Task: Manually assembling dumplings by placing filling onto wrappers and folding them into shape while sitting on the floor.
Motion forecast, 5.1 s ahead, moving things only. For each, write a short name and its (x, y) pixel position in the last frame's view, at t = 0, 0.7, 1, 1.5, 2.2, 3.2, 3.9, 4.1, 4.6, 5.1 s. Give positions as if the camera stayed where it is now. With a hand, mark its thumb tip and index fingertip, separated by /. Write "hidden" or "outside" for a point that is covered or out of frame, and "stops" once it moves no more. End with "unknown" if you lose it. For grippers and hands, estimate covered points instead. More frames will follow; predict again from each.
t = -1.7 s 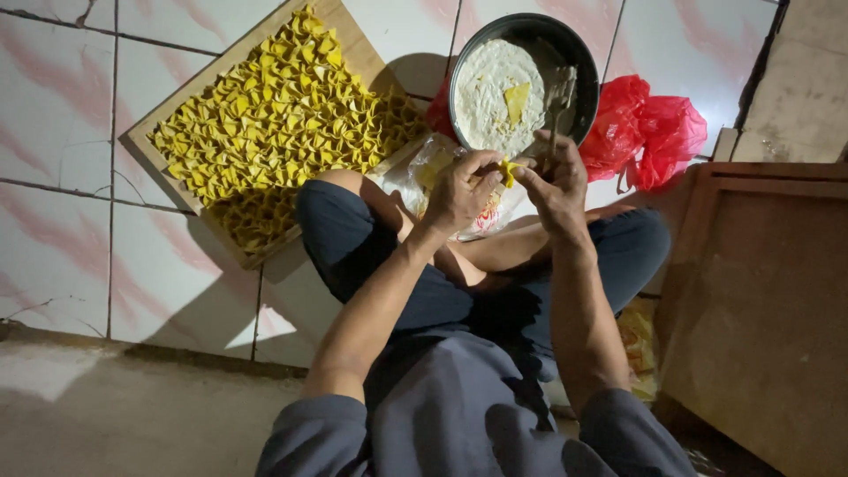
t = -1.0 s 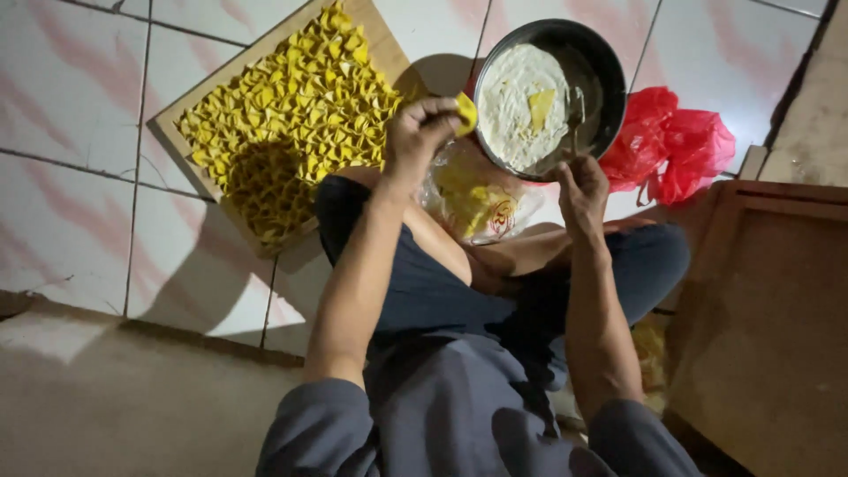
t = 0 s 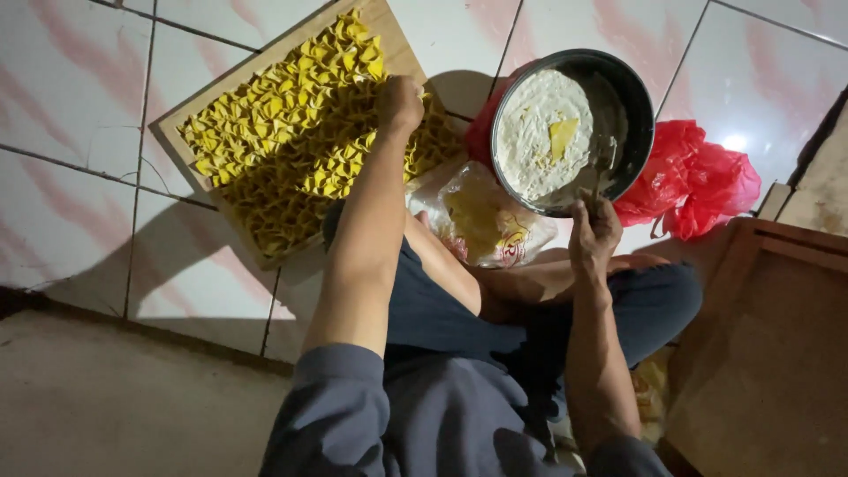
metal fork: (599, 180) (611, 194) (611, 198) (609, 201) (549, 182) (560, 188) (562, 197) (559, 210) (565, 202) (532, 170)
yellow dumpling wrapper: hidden hidden hidden hidden (497, 233) (487, 159) (534, 164) (540, 176) (478, 159) (471, 158)
left hand: (411, 102)/(418, 101) (433, 133)/(443, 152) (480, 218)/(474, 222) (482, 214)/(481, 216) (493, 244)/(502, 215) (468, 142)/(465, 136) (517, 151)/(527, 156) (514, 160)/(526, 157) (459, 140)/(472, 136) (454, 137)/(464, 140)
right hand: (581, 202)/(582, 191) (605, 213)/(581, 221) (610, 215)/(595, 208) (606, 216)/(591, 210) (561, 207)/(547, 188) (571, 207)/(563, 192) (579, 238)/(575, 214) (580, 243)/(574, 222) (582, 228)/(576, 215) (544, 182)/(528, 176)

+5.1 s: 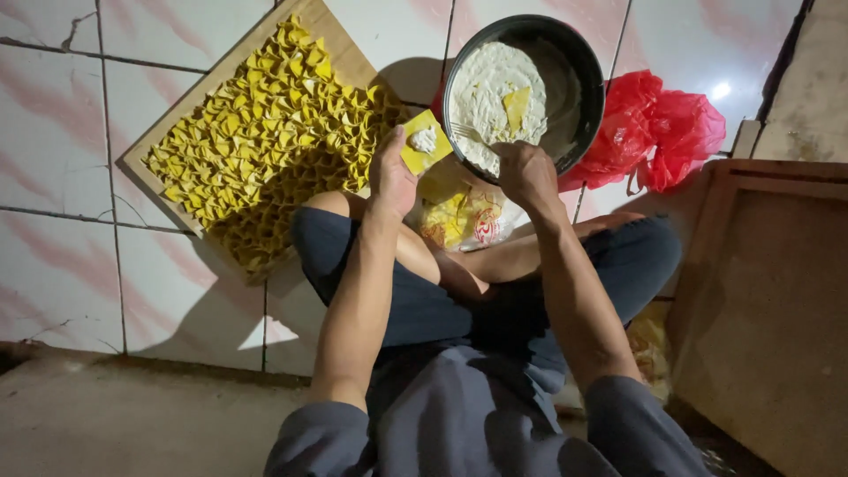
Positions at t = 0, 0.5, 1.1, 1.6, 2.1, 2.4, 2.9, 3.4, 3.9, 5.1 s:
metal fork: (490, 146) (504, 170) (491, 171) (491, 166) (546, 173) (542, 176) (601, 211) (631, 222) (632, 215) (587, 183)
yellow dumpling wrapper: (423, 142) (422, 142) (415, 143) (441, 143) (455, 148) (490, 195) (525, 216) (538, 233) (538, 239) (519, 230)
left hand: (401, 123)/(414, 125) (405, 125)/(412, 129) (396, 126)/(405, 131) (418, 130)/(427, 130) (426, 130)/(440, 132) (486, 174)/(482, 183) (510, 231)/(507, 210) (524, 244)/(524, 225) (533, 242)/(534, 241) (505, 236)/(511, 225)
right hand: (504, 155)/(488, 152) (523, 185)/(509, 173) (495, 177)/(484, 167) (511, 199)/(504, 181) (545, 192)/(542, 176) (509, 200)/(522, 198) (546, 219)/(558, 211) (551, 235)/(566, 224) (544, 239)/(574, 213) (530, 228)/(570, 172)

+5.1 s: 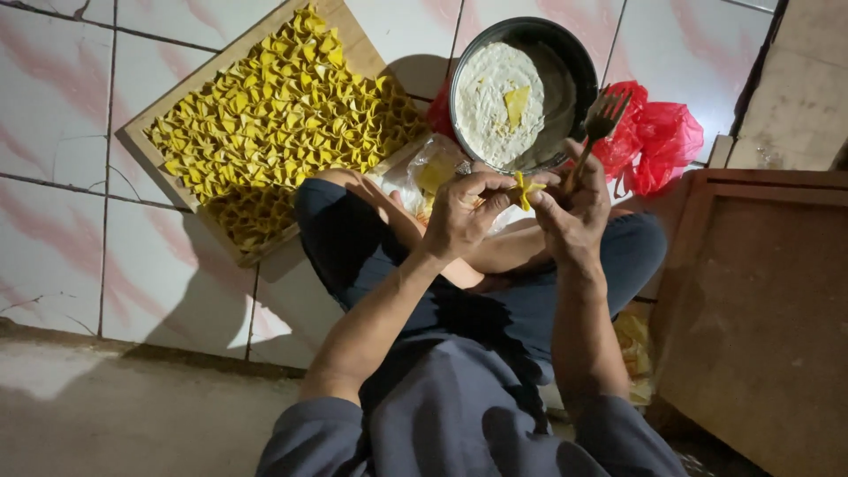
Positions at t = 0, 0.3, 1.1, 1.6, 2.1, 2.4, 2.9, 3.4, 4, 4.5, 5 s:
metal fork: (587, 148) (567, 137) (545, 137) (542, 138) (540, 138) (543, 139) (557, 153) (553, 150) (544, 153) (527, 148) (533, 154)
left hand: (511, 193)/(517, 183) (522, 197)/(550, 193) (362, 55)/(364, 52) (353, 70)/(362, 74) (361, 79)/(360, 72) (369, 66)/(374, 81) (443, 183)/(435, 187) (454, 187)/(448, 188) (443, 119)/(446, 116) (450, 121)/(452, 122) (431, 99)/(436, 111)
right hand: (532, 191)/(571, 140) (529, 190)/(564, 140) (532, 160)/(541, 139) (525, 159)/(531, 139) (525, 160)/(530, 140) (528, 162)/(531, 146) (536, 170)/(545, 154) (536, 172)/(545, 154) (557, 173)/(554, 163) (554, 166)/(558, 157) (536, 156)/(530, 154)

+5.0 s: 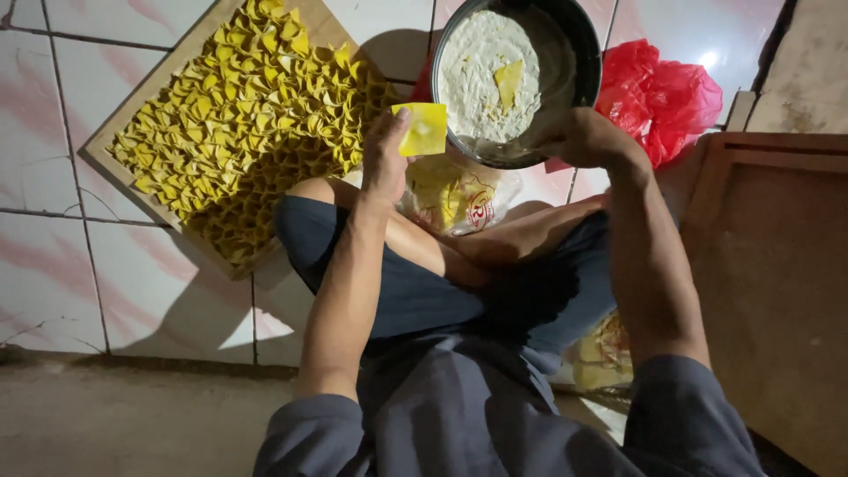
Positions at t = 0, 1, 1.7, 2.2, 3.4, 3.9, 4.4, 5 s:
metal fork: (530, 146) (534, 153) (544, 134) (559, 131) (582, 131) (581, 134) (566, 125) (559, 120)
yellow dumpling wrapper: (420, 129) (479, 120) (486, 137) (503, 164) (516, 169) (513, 171) (507, 171) (494, 162)
left hand: (408, 106)/(416, 114) (446, 104)/(446, 99) (463, 113)/(470, 129) (494, 144)/(497, 152) (511, 179)/(513, 177) (509, 174)/(512, 171) (503, 177)/(505, 171) (487, 170)/(507, 148)
right hand: (533, 149)/(526, 145) (549, 185)/(544, 162) (551, 158)/(548, 147) (519, 165)/(526, 159) (524, 164)/(543, 148) (522, 168)/(543, 147) (513, 170)/(537, 143) (526, 155)/(546, 136)

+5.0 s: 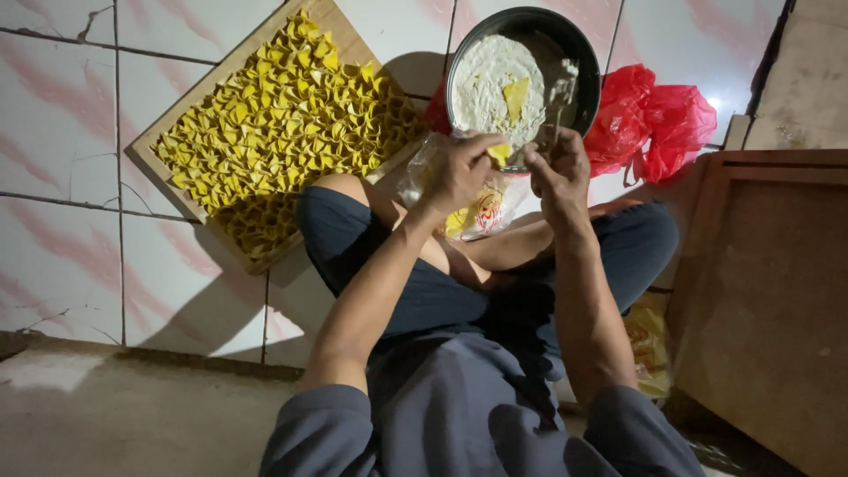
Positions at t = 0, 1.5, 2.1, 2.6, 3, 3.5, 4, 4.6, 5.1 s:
metal fork: (558, 117) (550, 129) (550, 126) (552, 123) (561, 124) (558, 126) (548, 126) (536, 148) (527, 140)
yellow dumpling wrapper: hidden hidden hidden hidden hidden hidden (458, 172) (439, 127) (446, 131)
left hand: (492, 161)/(511, 141) (341, 68)/(347, 59) (339, 68)/(347, 65) (344, 69)/(363, 59) (440, 188)/(439, 197) (452, 185)/(443, 189) (437, 151)/(446, 153) (433, 107)/(437, 111) (439, 108)/(445, 109)
right hand: (527, 149)/(546, 132) (523, 146)/(537, 132) (525, 146)/(537, 133) (539, 143)/(540, 137) (550, 147)/(548, 136) (545, 148)/(546, 136) (552, 145)/(543, 136) (547, 169)/(551, 165) (556, 143)/(563, 151)

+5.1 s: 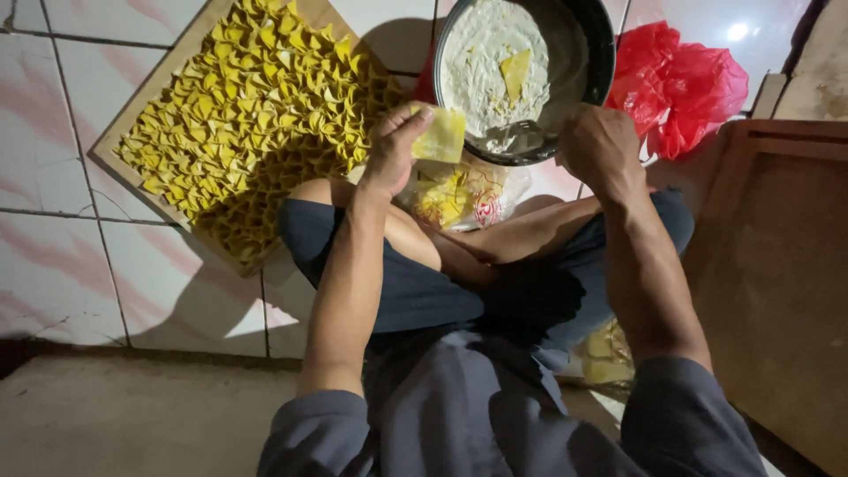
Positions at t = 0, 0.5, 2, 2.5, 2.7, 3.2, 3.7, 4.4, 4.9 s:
metal fork: (533, 127) (530, 136) (513, 168) (554, 155) (553, 159) (598, 145) (589, 170) (590, 155) (603, 161)
yellow dumpling wrapper: (439, 134) (442, 137) (485, 136) (487, 163) (502, 178) (527, 174) (535, 186) (526, 193) (526, 196)
left hand: (430, 107)/(436, 107) (436, 112)/(442, 108) (455, 117)/(462, 100) (476, 143)/(473, 146) (492, 157)/(494, 162) (507, 215)/(512, 166) (526, 201)/(525, 191) (521, 199)/(524, 190) (518, 202)/(527, 194)
right hand: (565, 132)/(573, 139) (557, 142)/(564, 144) (533, 197)/(523, 180) (524, 182)/(534, 178) (522, 177)/(534, 182) (552, 171)/(564, 153) (547, 186)/(558, 172) (537, 186)/(567, 184) (535, 192)/(570, 153)

